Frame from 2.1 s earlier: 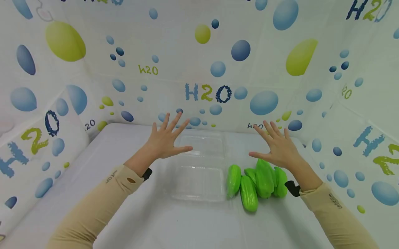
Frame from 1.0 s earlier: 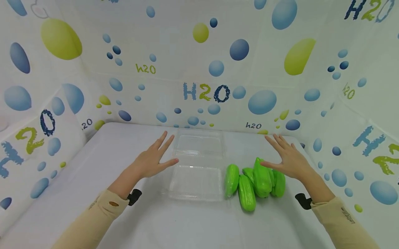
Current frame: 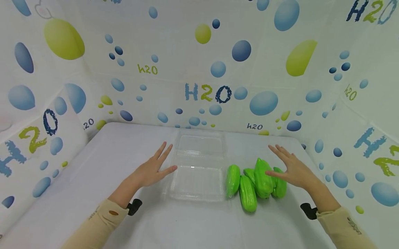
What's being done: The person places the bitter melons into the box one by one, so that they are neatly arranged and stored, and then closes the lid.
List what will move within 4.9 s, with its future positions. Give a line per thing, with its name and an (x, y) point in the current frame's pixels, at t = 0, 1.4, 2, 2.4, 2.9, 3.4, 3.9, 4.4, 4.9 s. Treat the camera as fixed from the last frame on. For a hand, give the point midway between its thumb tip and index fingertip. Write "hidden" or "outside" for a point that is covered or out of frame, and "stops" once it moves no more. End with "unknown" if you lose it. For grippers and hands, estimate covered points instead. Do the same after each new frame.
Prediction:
green bitter melon: (263, 178) (263, 178) (263, 178) (263, 178) (263, 179) (264, 179) (264, 175) (259, 169) (250, 165)
left hand: (169, 156) (173, 167) (174, 171) (175, 172) (175, 172) (176, 171) stops
right hand: (263, 159) (260, 171) (258, 175) (257, 179) (257, 179) (258, 178) (258, 175) (253, 171) (245, 166)

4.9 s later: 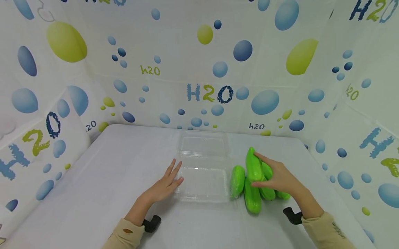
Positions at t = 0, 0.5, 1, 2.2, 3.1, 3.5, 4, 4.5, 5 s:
green bitter melon: (254, 167) (243, 164) (231, 164) (205, 170) (192, 175) (190, 176) (187, 176) (184, 177) (184, 178)
right hand: (248, 168) (237, 166) (225, 166) (198, 172) (184, 175) (182, 176) (178, 176) stops

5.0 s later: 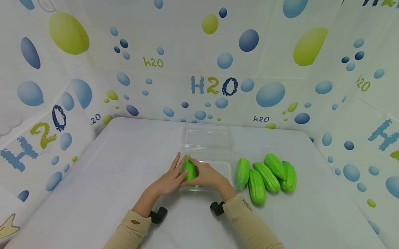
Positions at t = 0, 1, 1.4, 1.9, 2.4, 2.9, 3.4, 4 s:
right hand: (180, 170) (189, 167) (197, 165) (208, 163) (223, 162) (234, 162) (238, 164) (240, 168)

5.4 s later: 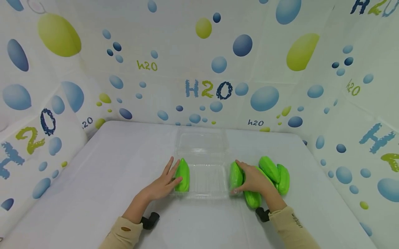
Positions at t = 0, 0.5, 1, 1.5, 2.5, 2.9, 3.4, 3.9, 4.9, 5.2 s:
green bitter melon: (236, 177) (239, 176) (242, 171) (246, 166) (240, 162) (234, 160) (224, 163) (215, 165) (199, 172) (198, 172)
right hand: (229, 175) (231, 174) (235, 170) (240, 165) (234, 161) (229, 160) (218, 162) (209, 165) (193, 170) (191, 171)

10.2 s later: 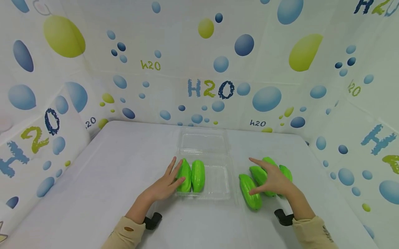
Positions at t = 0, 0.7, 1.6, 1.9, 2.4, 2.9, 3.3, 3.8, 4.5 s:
green bitter melon: (250, 192) (250, 192) (251, 192) (251, 192) (251, 190) (253, 183) (252, 179) (249, 175) (240, 171)
right hand: (244, 176) (243, 186) (242, 192) (242, 193) (243, 189) (245, 183) (246, 179) (242, 175) (233, 171)

